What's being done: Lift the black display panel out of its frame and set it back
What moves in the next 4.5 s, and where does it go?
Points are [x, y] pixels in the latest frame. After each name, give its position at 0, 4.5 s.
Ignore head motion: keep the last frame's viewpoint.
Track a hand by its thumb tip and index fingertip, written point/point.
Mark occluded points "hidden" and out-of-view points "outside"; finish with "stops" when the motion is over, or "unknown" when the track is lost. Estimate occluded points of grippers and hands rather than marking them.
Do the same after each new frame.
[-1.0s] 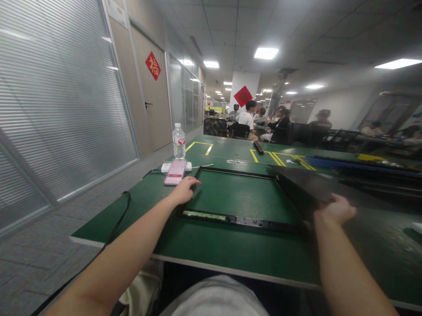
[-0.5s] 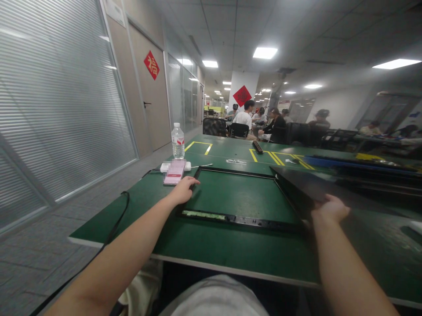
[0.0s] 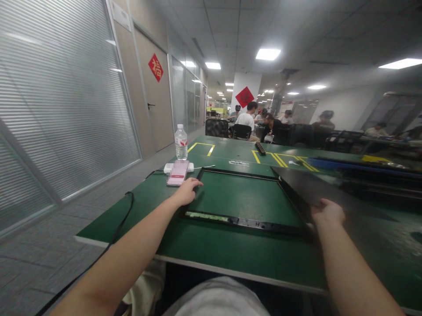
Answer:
black display panel: [309, 190] [236, 183]
left hand: [190, 193]/[203, 186] [195, 176]/[195, 167]
right hand: [318, 201]/[329, 199] [294, 195]/[293, 191]

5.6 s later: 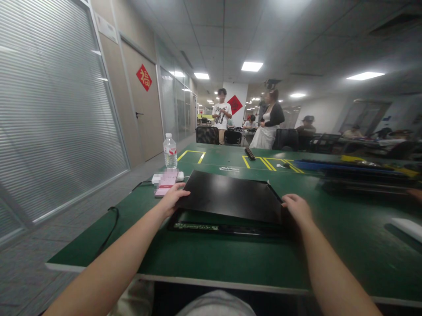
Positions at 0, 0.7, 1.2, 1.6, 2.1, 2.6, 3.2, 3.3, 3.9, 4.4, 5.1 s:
left hand: [191, 194]/[188, 185] [193, 196]/[188, 187] [192, 196]/[189, 187] [192, 196]/[189, 187] [192, 196]/[189, 187] [192, 196]/[188, 188] [192, 196]/[189, 187] [192, 196]/[189, 187] [194, 194]/[189, 186] [195, 197]/[191, 190] [192, 203]/[189, 199]

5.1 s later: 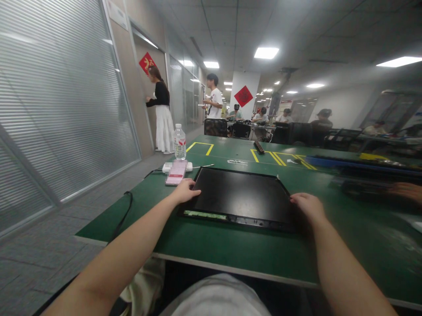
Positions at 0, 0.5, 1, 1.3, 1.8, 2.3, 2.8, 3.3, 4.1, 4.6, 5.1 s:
left hand: [200, 192]/[198, 189] [200, 192]/[197, 187] [200, 193]/[201, 186] [201, 201]/[206, 188] [195, 212]/[209, 191] [196, 211]/[211, 192] [200, 191]/[204, 187] [196, 190]/[200, 189] [191, 189]/[199, 186] [191, 188]/[201, 182] [198, 185]/[198, 175]
right hand: [294, 197]/[291, 198] [294, 197]/[291, 199] [294, 198]/[290, 199] [290, 198]/[285, 195] [284, 203]/[278, 197] [285, 203]/[278, 199] [291, 198]/[285, 194] [291, 205]/[286, 201] stops

